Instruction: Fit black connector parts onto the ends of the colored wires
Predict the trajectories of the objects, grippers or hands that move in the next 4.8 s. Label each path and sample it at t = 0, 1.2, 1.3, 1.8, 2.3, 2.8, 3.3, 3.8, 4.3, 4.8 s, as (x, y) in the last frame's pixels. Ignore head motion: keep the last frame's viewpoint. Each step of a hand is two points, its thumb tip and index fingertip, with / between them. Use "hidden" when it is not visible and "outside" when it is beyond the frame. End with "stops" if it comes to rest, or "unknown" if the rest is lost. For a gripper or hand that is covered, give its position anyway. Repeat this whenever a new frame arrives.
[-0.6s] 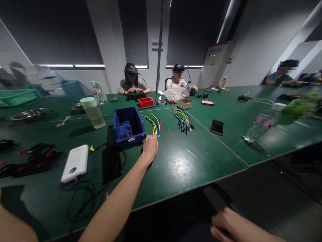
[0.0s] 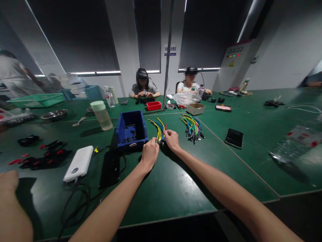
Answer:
yellow wire with ring terminal: (158, 130) (163, 133) (163, 133) (166, 135) (168, 137) stops
left hand: (155, 144)/(157, 141) (157, 141)/(157, 145) (157, 141)/(157, 145) (136, 137)/(136, 134) (137, 140)/(136, 142) (138, 137)/(135, 139) (139, 136)/(137, 138) stops
right hand: (165, 131)/(162, 136) (169, 128)/(167, 130) (171, 127)/(169, 129) (175, 126)/(173, 130) stops

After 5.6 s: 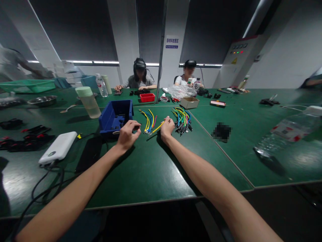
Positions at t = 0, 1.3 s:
small black connector sleeve: (136, 128) (144, 136)
left hand: (139, 129)/(141, 127) (145, 140)/(148, 139)

